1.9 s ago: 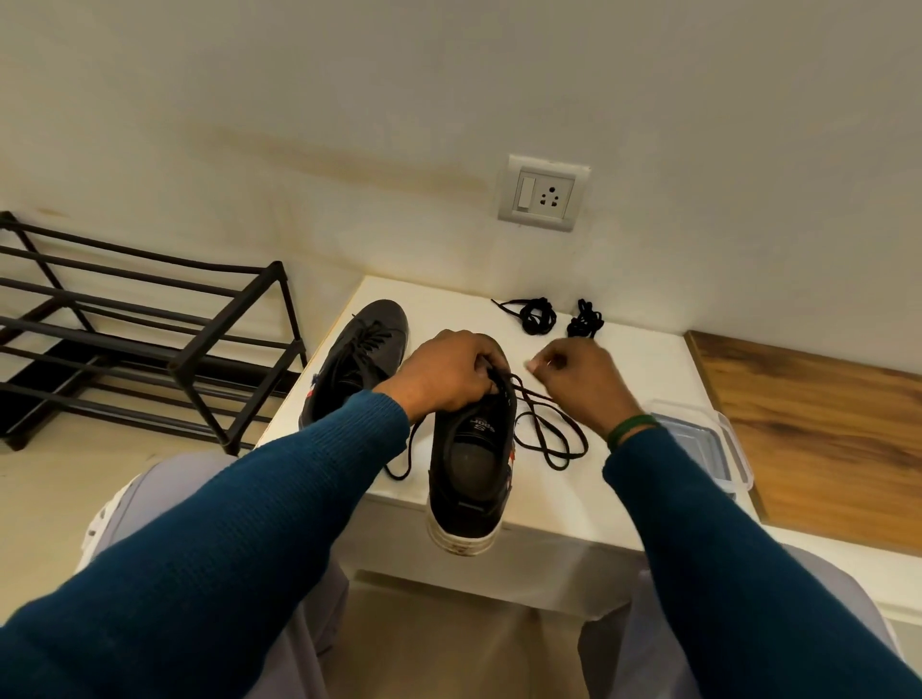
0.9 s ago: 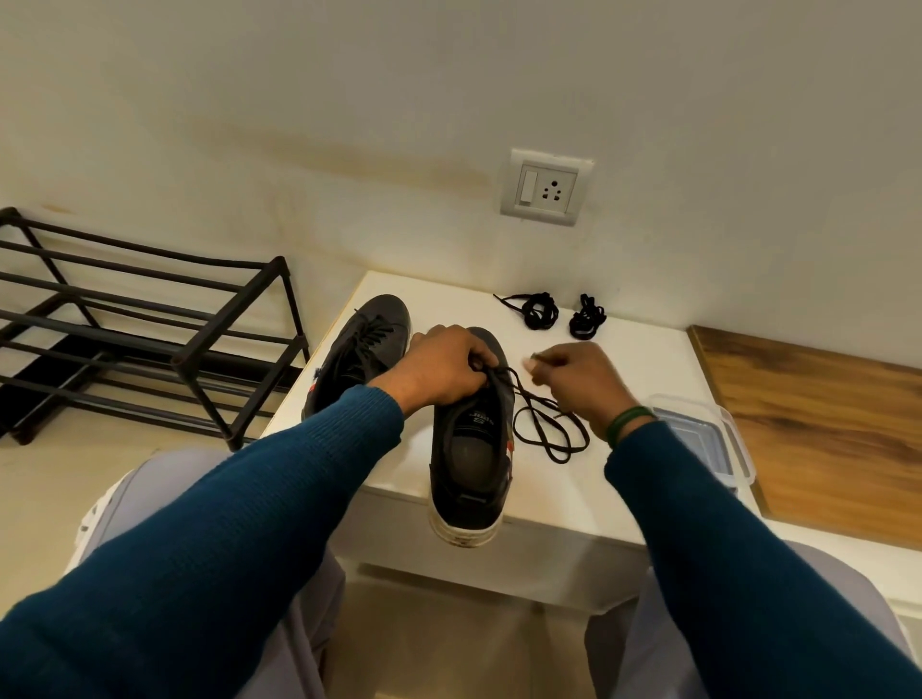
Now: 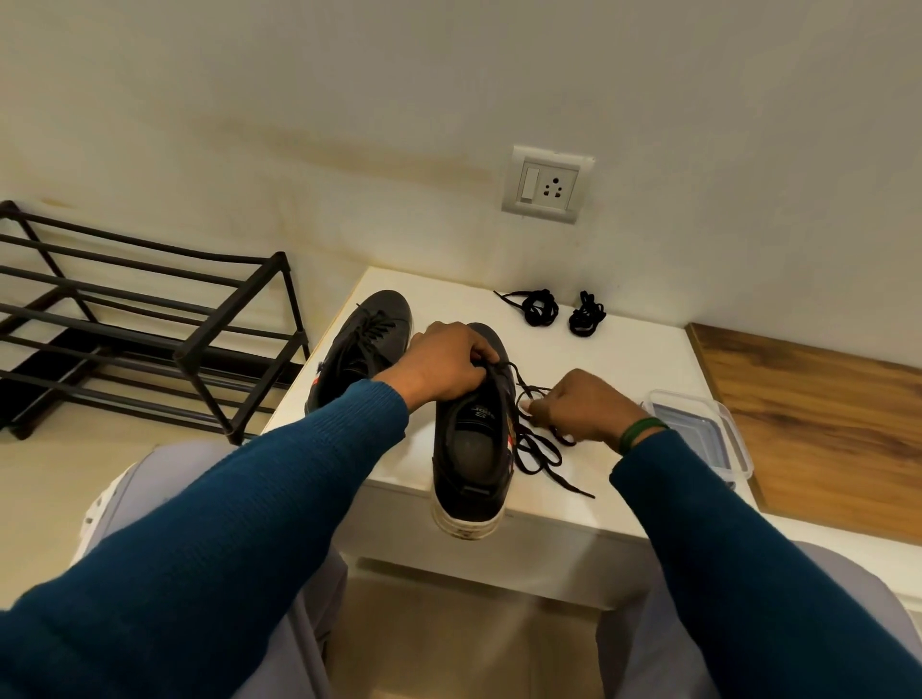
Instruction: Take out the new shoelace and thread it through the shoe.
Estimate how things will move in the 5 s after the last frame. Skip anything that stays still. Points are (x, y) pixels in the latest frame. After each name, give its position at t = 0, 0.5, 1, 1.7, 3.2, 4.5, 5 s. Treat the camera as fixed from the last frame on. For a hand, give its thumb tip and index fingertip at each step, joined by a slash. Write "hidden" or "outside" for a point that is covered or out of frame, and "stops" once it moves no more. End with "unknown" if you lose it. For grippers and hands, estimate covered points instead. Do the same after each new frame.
loose black shoelace: (536, 429) (536, 427) (541, 420) (481, 385) (495, 402) (495, 402) (502, 399)
left hand: (485, 370)/(500, 361) (471, 358)/(485, 354) (472, 371)/(459, 381) (439, 366)/(454, 369) (471, 343)/(438, 359) (458, 351)/(436, 363) (458, 363)/(458, 351)
right hand: (526, 404)/(550, 428) (552, 386)/(550, 389) (539, 302)/(533, 307) (468, 364)/(463, 369) (470, 370)/(461, 360) (466, 372)/(462, 360) (520, 367)/(521, 372)

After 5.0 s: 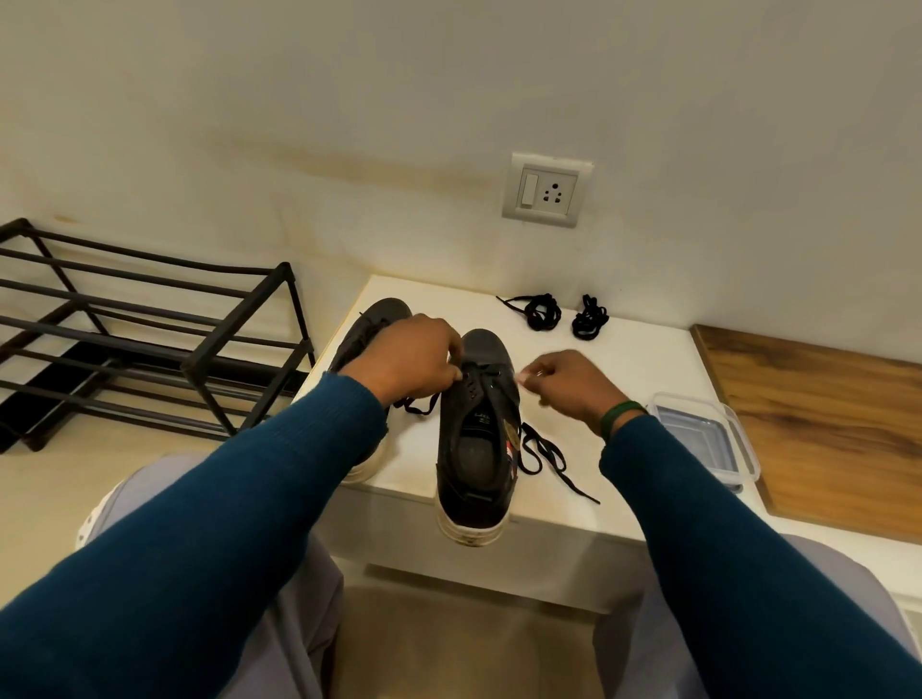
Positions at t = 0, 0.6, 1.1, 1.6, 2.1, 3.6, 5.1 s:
loose black shoelace: (504, 404) (510, 379) (506, 381) (490, 389) (494, 389) (516, 392) (518, 416)
left hand: (459, 368)/(459, 356) (452, 366)/(443, 373) (427, 322)/(445, 331) (443, 321)/(460, 329) (476, 366)/(489, 363) (481, 380)/(496, 369) (479, 384)/(494, 375)
right hand: (521, 371)/(523, 376) (549, 382)/(534, 373) (522, 360)/(550, 330) (487, 388)/(489, 383) (508, 400)/(494, 401) (526, 328)/(519, 331) (523, 408)/(520, 438)

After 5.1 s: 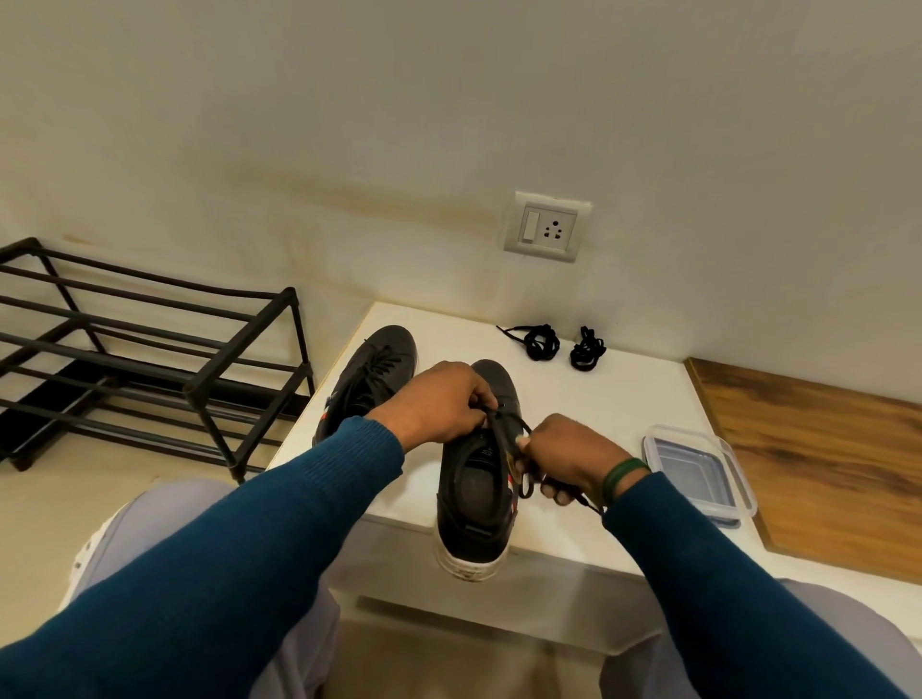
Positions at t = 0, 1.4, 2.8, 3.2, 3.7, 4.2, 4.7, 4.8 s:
loose black shoelace: (519, 447) (546, 450) (538, 459) (538, 451) (545, 456) (544, 456) (528, 454) (529, 455)
left hand: (481, 414)/(495, 405) (483, 410)/(491, 397) (487, 418)/(485, 402) (491, 453)/(483, 414) (473, 424)/(469, 425) stops
right hand: (524, 439)/(520, 469) (594, 415)/(594, 401) (541, 380)/(532, 373) (503, 379)/(511, 389) (542, 397)/(543, 413) (586, 448)/(589, 432) (503, 417)/(506, 428) (507, 419)/(507, 427)

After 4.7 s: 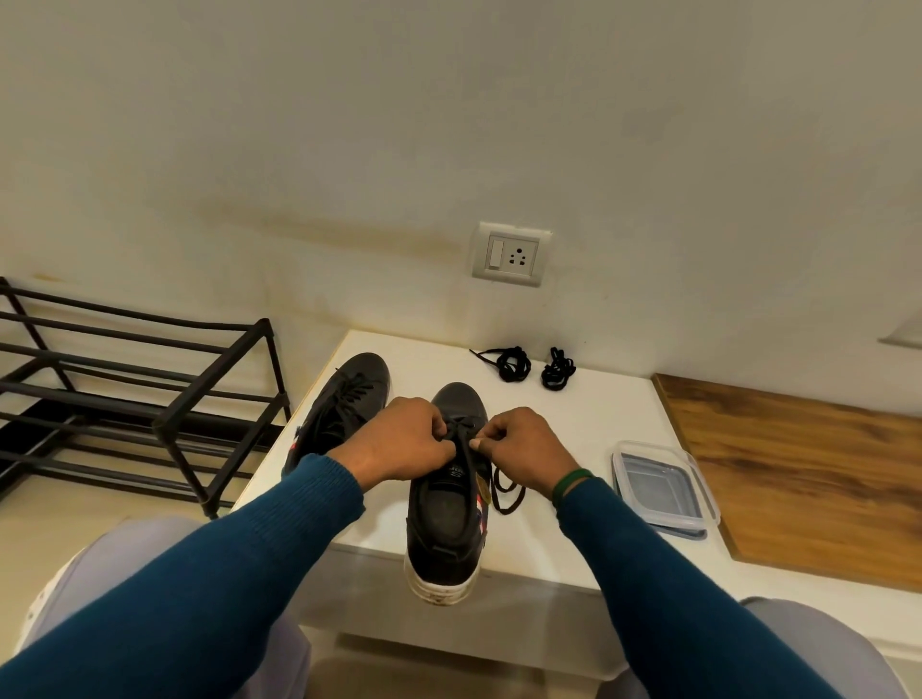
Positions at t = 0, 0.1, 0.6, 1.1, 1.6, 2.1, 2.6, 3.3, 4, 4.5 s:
loose black shoelace: (497, 476) (499, 476) (534, 471) (530, 473) (497, 472) (440, 431) (436, 429) (426, 420) (418, 404) (448, 434)
left hand: (450, 444)/(440, 446) (447, 441)/(440, 446) (440, 433)/(438, 446) (428, 432)/(442, 442) (419, 437)/(438, 443) (413, 435)/(427, 441) (424, 421)/(434, 439) (378, 358)/(394, 358) (376, 319)/(371, 332) (438, 421)/(415, 435)
right hand: (472, 439)/(475, 450) (476, 442)/(477, 450) (558, 353)/(537, 355) (522, 371)/(512, 370) (473, 408)/(464, 401) (449, 428)/(445, 433) (450, 427)/(440, 424) stops

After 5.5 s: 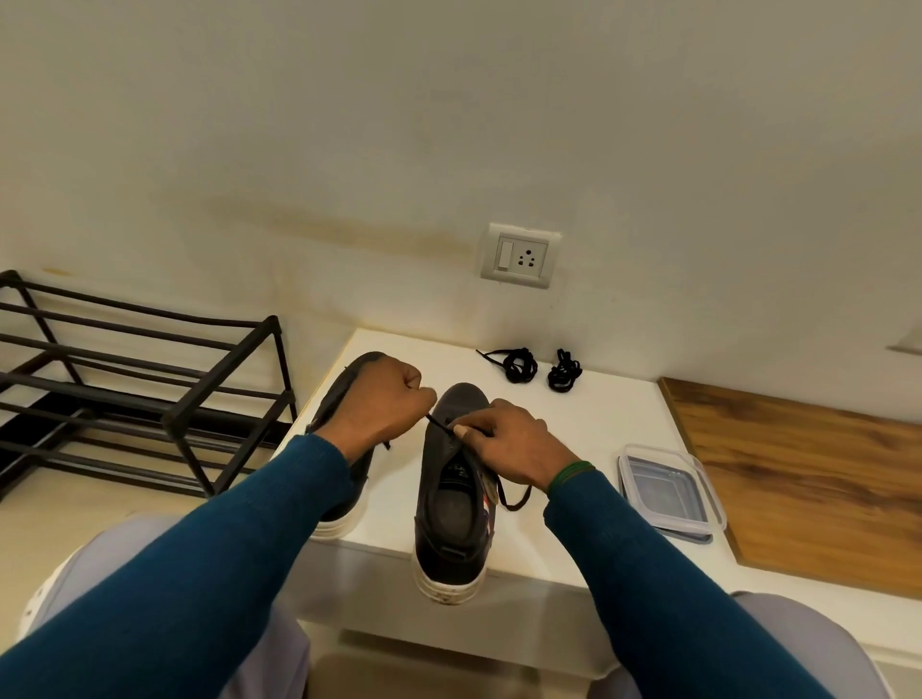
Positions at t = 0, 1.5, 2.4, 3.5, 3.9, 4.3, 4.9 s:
loose black shoelace: (444, 427) (447, 426) (441, 392) (475, 419) (468, 425) (452, 433) (471, 441)
left hand: (423, 394)/(408, 401) (420, 386)/(440, 363) (441, 381)/(464, 360) (422, 385)/(427, 370) (483, 387)/(487, 372) (437, 370)/(446, 372) (464, 414)/(475, 413)
right hand: (464, 423)/(451, 422) (488, 415)/(506, 383) (461, 397)/(456, 374) (520, 373)/(513, 376) (493, 387)/(496, 372) (486, 404)/(493, 384) (491, 456)/(482, 467)

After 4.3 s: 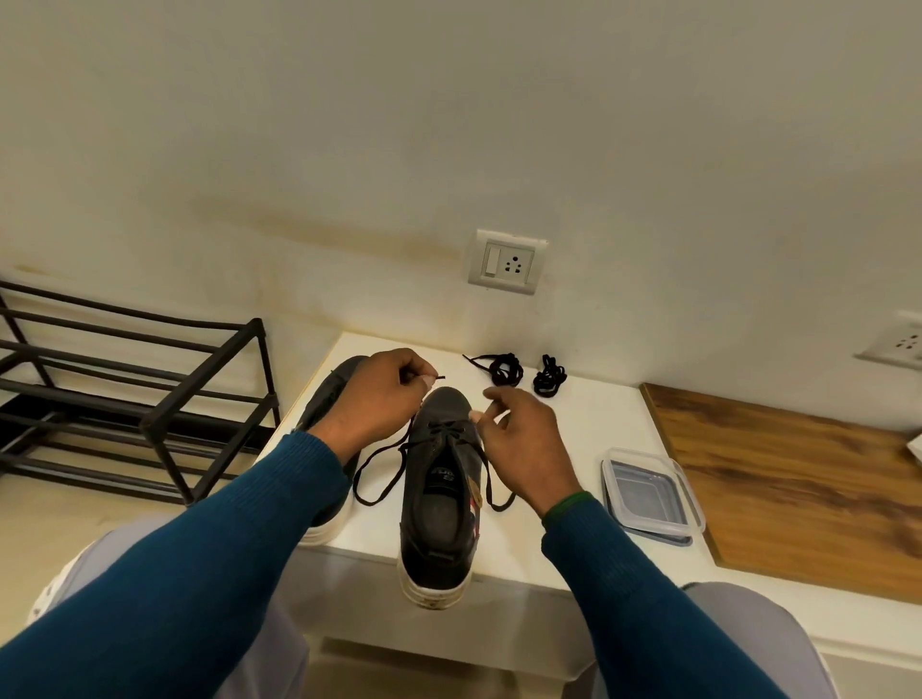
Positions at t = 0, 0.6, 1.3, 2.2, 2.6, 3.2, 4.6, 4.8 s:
loose black shoelace: (439, 438) (458, 446) (472, 453) (506, 466) (501, 432) (500, 416) (508, 496) (508, 494)
left hand: (424, 375)/(433, 378) (452, 419)/(462, 419) (454, 431)/(471, 428) (457, 448)/(471, 432) (453, 448)/(467, 433) (454, 451)/(468, 432) (432, 435)/(447, 423) (432, 435)/(446, 422)
right hand: (473, 409)/(480, 390) (477, 461)/(469, 472) (475, 455)/(462, 462) (505, 423)/(505, 427) (559, 365)/(551, 370) (550, 373)/(537, 370) (562, 474)/(562, 468) (569, 504)/(569, 495)

